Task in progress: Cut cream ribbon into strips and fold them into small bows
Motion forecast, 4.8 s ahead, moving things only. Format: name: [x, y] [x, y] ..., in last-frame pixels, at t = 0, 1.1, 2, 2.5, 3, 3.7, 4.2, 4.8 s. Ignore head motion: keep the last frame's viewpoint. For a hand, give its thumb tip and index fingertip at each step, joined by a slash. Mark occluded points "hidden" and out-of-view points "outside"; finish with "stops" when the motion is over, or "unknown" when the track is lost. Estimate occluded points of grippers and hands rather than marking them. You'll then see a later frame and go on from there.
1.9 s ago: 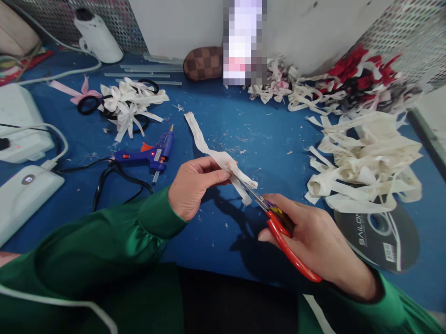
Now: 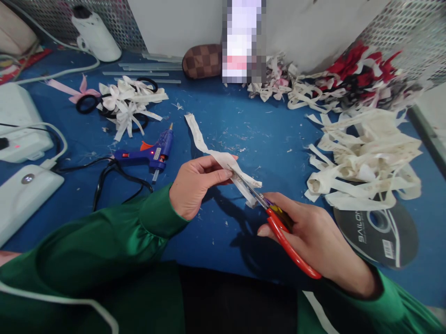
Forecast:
left hand: [238, 171]/[236, 158] [240, 175]/[240, 163] [234, 161]/[232, 158] [240, 171]/[238, 160] [238, 169]/[237, 159] [240, 175]/[239, 163] [236, 167]/[239, 161] [235, 166]/[233, 161]

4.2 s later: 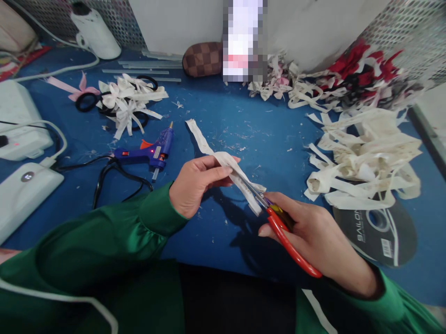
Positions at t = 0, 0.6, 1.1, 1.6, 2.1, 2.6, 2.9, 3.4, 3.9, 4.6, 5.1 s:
left hand: [236, 166]/[239, 160] [235, 164]/[233, 159] [238, 167]/[236, 156] [239, 170]/[236, 157] [240, 172]/[239, 158] [230, 156]/[236, 154] [232, 160]/[231, 153] [238, 169]/[235, 157] [239, 168]/[235, 155] [241, 175]/[240, 159] [232, 159]/[237, 159]

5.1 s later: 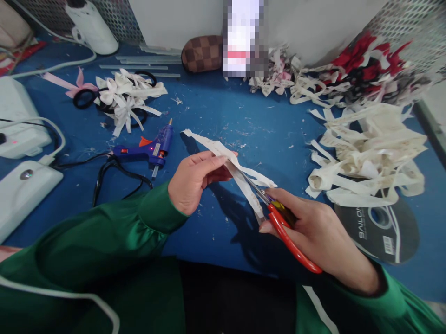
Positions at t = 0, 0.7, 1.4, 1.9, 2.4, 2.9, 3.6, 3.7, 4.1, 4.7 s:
left hand: [232, 156]/[237, 155] [241, 167]/[238, 154] [240, 170]/[240, 156] [241, 171]/[241, 157] [231, 155]/[235, 154] [238, 167]/[238, 154] [239, 168]/[239, 153] [241, 171]/[241, 155] [241, 172]/[242, 155] [232, 156]/[234, 152]

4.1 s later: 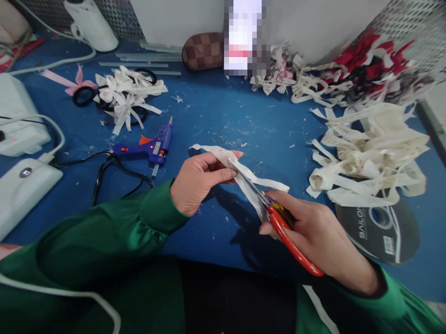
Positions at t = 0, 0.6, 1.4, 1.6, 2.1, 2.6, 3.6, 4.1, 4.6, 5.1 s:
left hand: [242, 171]/[243, 154] [233, 155]/[235, 151] [241, 166]/[238, 152] [240, 165]/[238, 152] [242, 171]/[243, 157] [239, 162]/[241, 154] [237, 160]/[234, 149] [239, 166]/[239, 152] [238, 165]/[237, 150] [240, 169]/[241, 153]
right hand: [257, 223]/[265, 211] [257, 219]/[263, 203] [257, 221]/[264, 204] [258, 221]/[264, 205] [255, 220]/[262, 204] stops

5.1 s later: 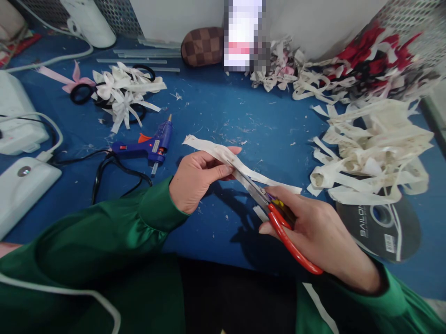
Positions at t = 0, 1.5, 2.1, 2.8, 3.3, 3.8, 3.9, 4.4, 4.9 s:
left hand: [240, 167]/[241, 151] [237, 161]/[240, 152] [239, 163]/[237, 152] [241, 167]/[240, 153] [243, 172]/[244, 154] [241, 162]/[242, 153] [236, 153]/[240, 152] [237, 159]/[235, 150] [238, 163]/[236, 146]

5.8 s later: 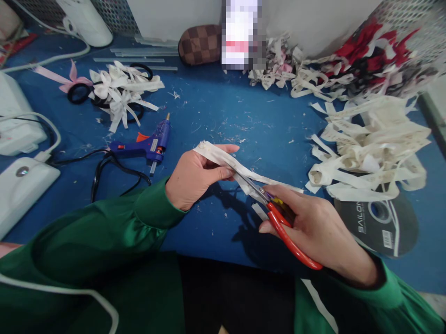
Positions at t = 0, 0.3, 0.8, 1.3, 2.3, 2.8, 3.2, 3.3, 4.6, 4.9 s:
red-handled scissors: [275, 208] [275, 208] [276, 209] [274, 207] [258, 181] [254, 185] [254, 194] [253, 194] [259, 200] [258, 201]
cream ribbon strip: [235, 165] [236, 167] [237, 168] [237, 168] [202, 128] [211, 141] [215, 150] [214, 151] [219, 158] [221, 162]
left hand: [240, 171]/[239, 150] [240, 172]/[241, 152] [239, 174]/[241, 152] [239, 173]/[239, 152] [208, 145]/[205, 121] [197, 137]/[194, 140] [207, 143]/[205, 142] [207, 145]/[206, 144] [214, 154]/[213, 155] [219, 163]/[216, 162]
right hand: [257, 218]/[262, 199] [258, 220]/[263, 201] [257, 222]/[262, 201] [256, 218]/[259, 200] [233, 198]/[242, 166] [237, 195]/[242, 170] [237, 201]/[243, 176] [238, 201]/[243, 177] [241, 209]/[247, 186] [241, 212]/[247, 188]

